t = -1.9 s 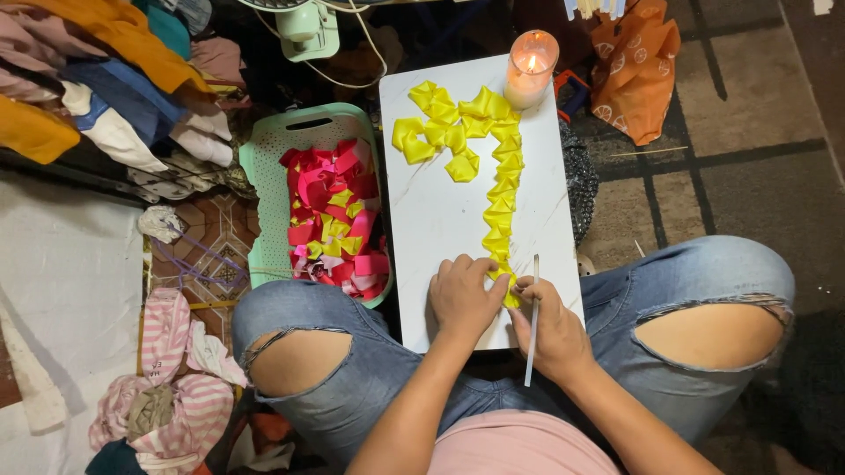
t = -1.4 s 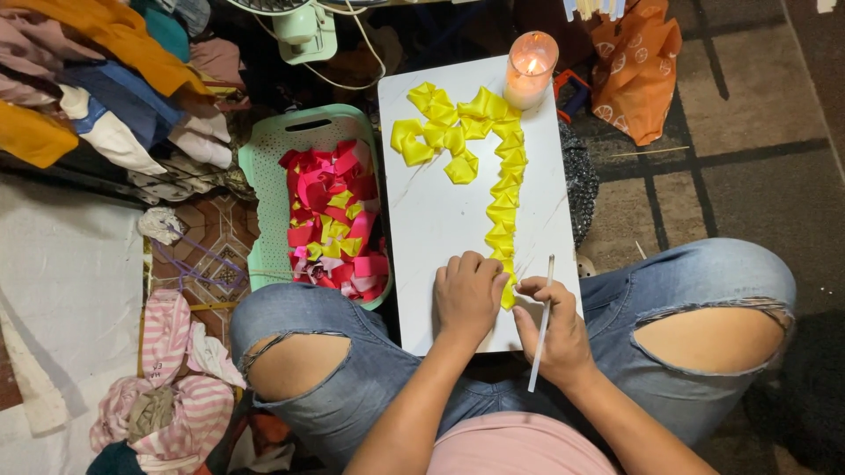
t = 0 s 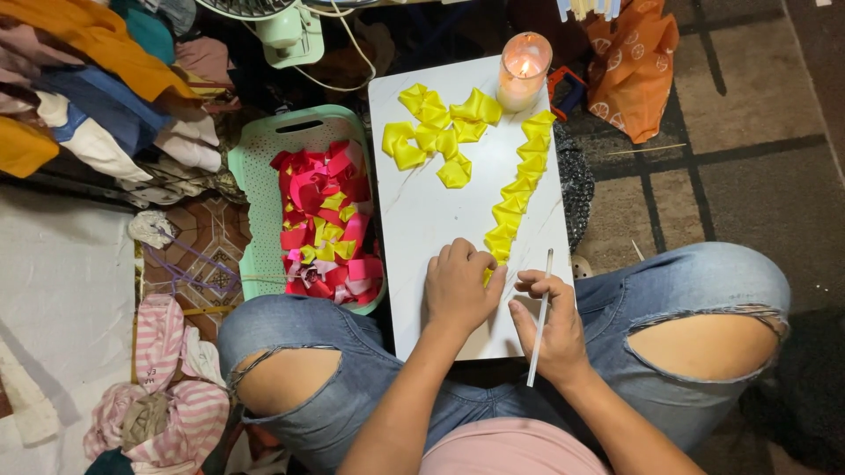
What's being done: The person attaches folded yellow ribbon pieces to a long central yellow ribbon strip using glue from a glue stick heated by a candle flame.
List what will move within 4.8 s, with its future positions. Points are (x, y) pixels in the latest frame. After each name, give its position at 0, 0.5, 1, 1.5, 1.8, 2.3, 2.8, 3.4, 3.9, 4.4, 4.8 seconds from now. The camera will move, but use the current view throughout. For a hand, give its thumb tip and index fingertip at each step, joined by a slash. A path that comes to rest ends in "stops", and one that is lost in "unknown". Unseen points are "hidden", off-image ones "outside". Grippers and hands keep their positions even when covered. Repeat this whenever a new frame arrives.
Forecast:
translucent glue stick: (540, 318) (538, 321) (533, 322) (499, 325) (494, 328) (501, 326) (501, 325) (508, 326) (578, 314) (647, 151) (586, 37)
long yellow ribbon strip: (516, 198) (508, 210) (508, 210) (508, 210) (499, 217) (485, 209) (482, 193) (471, 168) stops
folded yellow ribbon piece: (396, 136) (396, 136) (389, 160) (383, 181) (375, 185) stops
folded yellow ribbon piece: (482, 108) (482, 108) (482, 117) (462, 134) (458, 138) (433, 137) hidden hidden (438, 130) stops
folded yellow ribbon piece: (415, 99) (415, 99) (410, 123) (405, 146) (397, 151) stops
folded yellow ribbon piece: (467, 124) (473, 132) (479, 139) (471, 153) hidden hidden hidden hidden (448, 153) stops
left hand: (500, 268)/(492, 269) (489, 153)/(476, 112) (462, 127)/(454, 134) (476, 161)/(466, 137) (514, 190)/(526, 170) (489, 185)/(480, 160) (487, 170)/(477, 153) (486, 166)/(481, 132) (401, 183)/(409, 185) (451, 201)/(439, 181) (444, 190)/(445, 182)
right hand: (511, 305)/(534, 292) (513, 306)/(534, 293) (509, 309)/(525, 292) (477, 317)/(486, 301) (477, 319)/(485, 302) (482, 313)/(493, 297) (481, 317)/(493, 300) (484, 317)/(495, 299) (540, 289)/(525, 278) (593, 119)/(590, 110) (550, 49)/(551, 50)

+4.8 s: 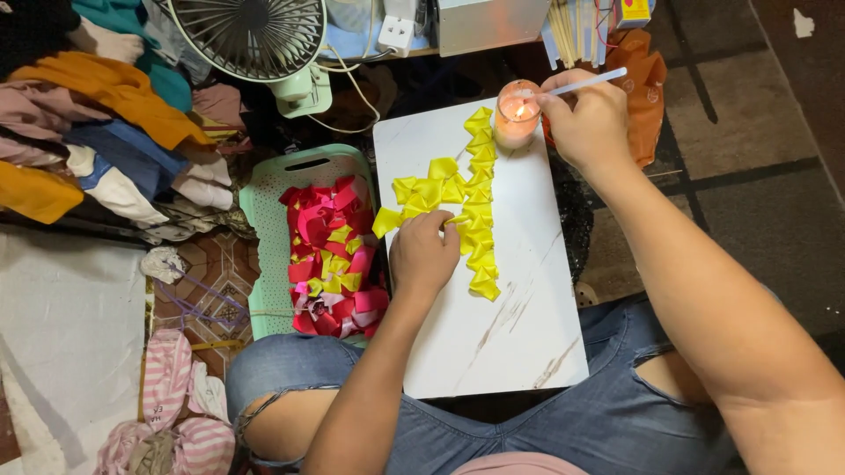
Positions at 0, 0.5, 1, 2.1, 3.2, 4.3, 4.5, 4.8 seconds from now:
translucent glue stick: (576, 86) (572, 91) (637, 148) (549, 307) (525, 327) (556, 335) (548, 326) (549, 330)
folded yellow ribbon piece: (449, 223) (449, 243) (456, 285) hidden hidden (455, 305) (486, 309) (502, 304)
left hand: (449, 226)/(450, 218) (432, 248)/(439, 236) (440, 275)/(425, 289) (481, 282)/(491, 282) (498, 278)/(490, 282) (444, 301)/(442, 303) (478, 311)/(473, 304) (485, 302)/(480, 290)
right hand: (543, 96)/(544, 97) (540, 102)/(543, 102) (563, 147)/(579, 134) (510, 303)/(505, 296) (498, 313)/(493, 310) (528, 301)/(525, 289) (504, 312)/(521, 286) (515, 306)/(536, 293)

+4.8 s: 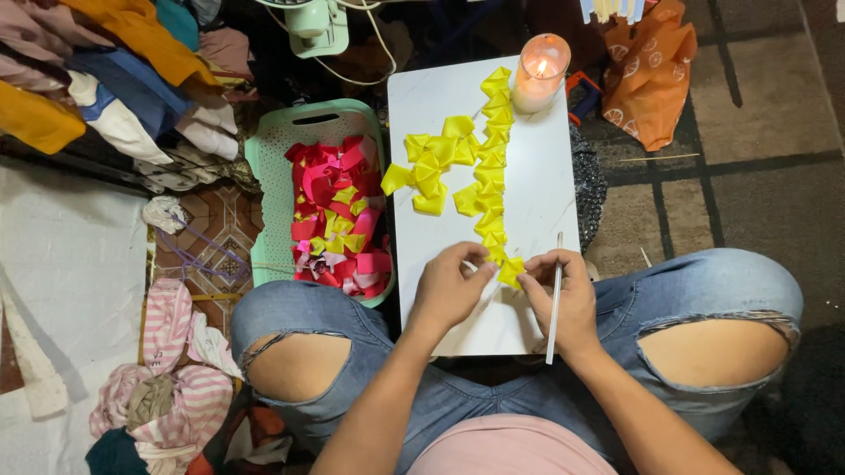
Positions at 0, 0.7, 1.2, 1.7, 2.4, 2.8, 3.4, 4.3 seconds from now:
translucent glue stick: (554, 300) (530, 304) (526, 302) (524, 305) (525, 314) (516, 316) (512, 318) (552, 306)
left hand: (492, 268)/(488, 256) (490, 255)/(500, 248) (493, 255)/(502, 248) (495, 256)/(502, 246) (496, 257)/(499, 248) (488, 242)/(498, 238) (495, 259)/(497, 256) (508, 249)/(495, 248)
right hand: (522, 274)/(544, 262) (509, 278)/(516, 281) (509, 271)/(516, 274) (501, 276)/(512, 278) (502, 282)/(510, 272) (500, 288)/(510, 282) (497, 295)/(506, 289) (538, 266)/(530, 260)

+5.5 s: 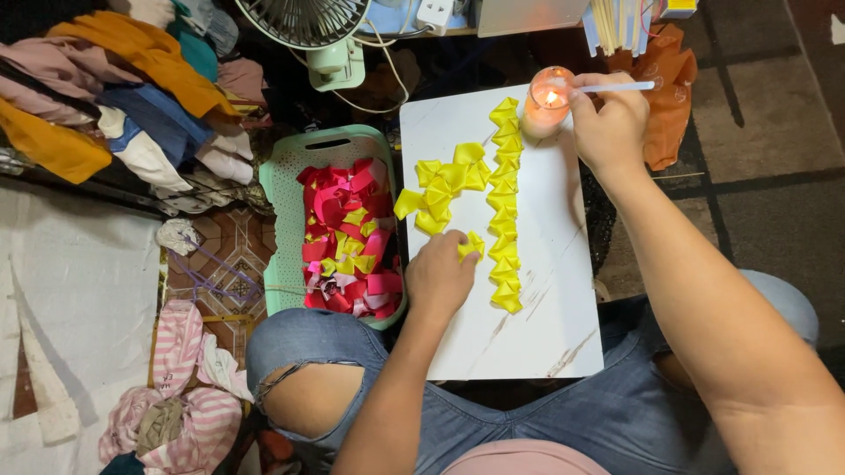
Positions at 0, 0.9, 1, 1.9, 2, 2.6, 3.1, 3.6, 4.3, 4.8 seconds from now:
translucent glue stick: (605, 87) (644, 204) (632, 256) (589, 289) (584, 288) (559, 289) (601, 276) (600, 299) (577, 304) (578, 294)
long yellow ribbon strip: (504, 205) (503, 181) stops
folded yellow ribbon piece: (470, 245) (471, 234) (471, 234) (471, 234) (471, 234) (471, 234) (471, 234) (471, 234) (485, 251) (514, 289)
left hand: (474, 252)/(463, 244) (502, 268)/(503, 262) (508, 276)/(508, 271) (511, 284)/(514, 271) (511, 283)/(514, 269) (514, 284)/(511, 270) (513, 286)/(513, 268) (506, 281)/(500, 272) (477, 257)/(471, 255) (512, 291)/(510, 247)
right hand: (575, 92)/(572, 86) (570, 203)/(590, 196) (566, 249)/(574, 239) (535, 284)/(541, 280) (533, 284)/(535, 279) (523, 285)/(522, 276) (548, 266)/(546, 262) (559, 271)/(548, 266) (530, 279)/(537, 259) (530, 286)/(544, 252)

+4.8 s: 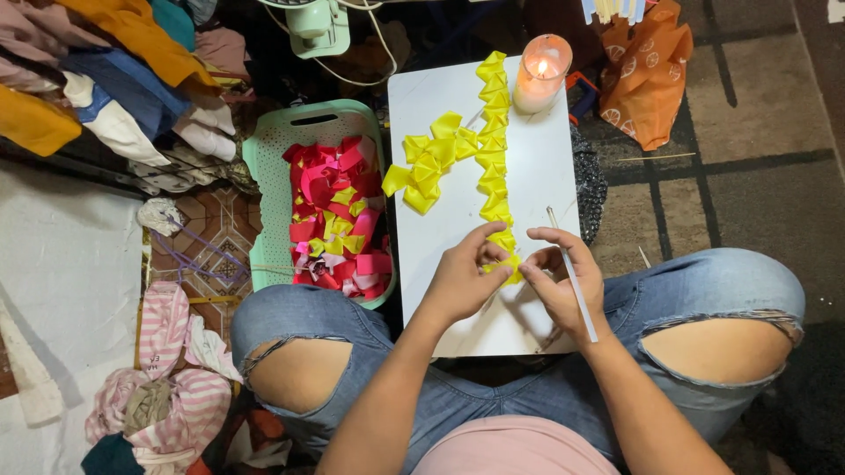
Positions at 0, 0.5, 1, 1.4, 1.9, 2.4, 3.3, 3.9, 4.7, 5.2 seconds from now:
translucent glue stick: (572, 274) (560, 281) (558, 302) (544, 300) (573, 320) (555, 303) (539, 300) (535, 298) (525, 308) (561, 307)
folded yellow ribbon piece: (507, 269) (512, 287) (514, 276) (515, 271) (521, 289) (513, 276) stops
left hand: (505, 272)/(503, 227) (509, 282)/(508, 226) (489, 263)/(499, 259) (500, 261)/(504, 255) (495, 262)/(503, 258) (490, 256)/(504, 250) (501, 265)/(506, 250) (504, 262)/(508, 252) (503, 262)/(506, 254) (504, 269)/(511, 263)
right hand: (523, 266)/(538, 232) (514, 287)/(526, 245) (525, 278)/(535, 275) (529, 273)/(526, 278) (533, 289)/(548, 286) (522, 273)/(537, 276) (518, 272)/(527, 275) (511, 280)/(524, 274) (503, 292)/(520, 291) (543, 277)/(554, 283)

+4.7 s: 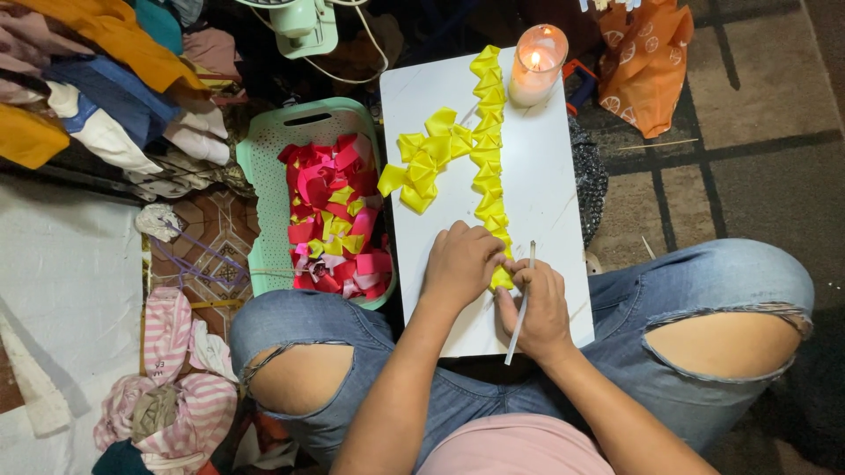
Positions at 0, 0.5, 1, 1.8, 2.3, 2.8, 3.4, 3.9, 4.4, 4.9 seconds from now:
translucent glue stick: (522, 303) (557, 302) (561, 303) (601, 282) (646, 77) (612, 61) (629, 56) (667, 221) (607, 258) (574, 267)
folded yellow ribbon piece: hidden hidden (435, 153) (435, 151) (453, 138) (459, 250) (459, 272) (456, 280) (476, 282) (465, 282)
left hand: (499, 257)/(501, 249) (500, 265)/(506, 259) (502, 245)/(502, 241) (463, 183)/(443, 152) (445, 152)/(444, 124) (446, 254)/(447, 228) (446, 273)/(439, 260) (450, 277)/(444, 268) (472, 293)/(471, 272) (451, 279)/(453, 274)
right hand: (499, 288)/(516, 286) (539, 272)/(550, 278) (542, 270)/(549, 274) (556, 247)/(555, 234) (585, 67)/(592, 65) (561, 65)/(567, 58) (573, 57)/(577, 55) (597, 217)/(603, 201) (546, 258)/(553, 248) (515, 269)/(519, 257)

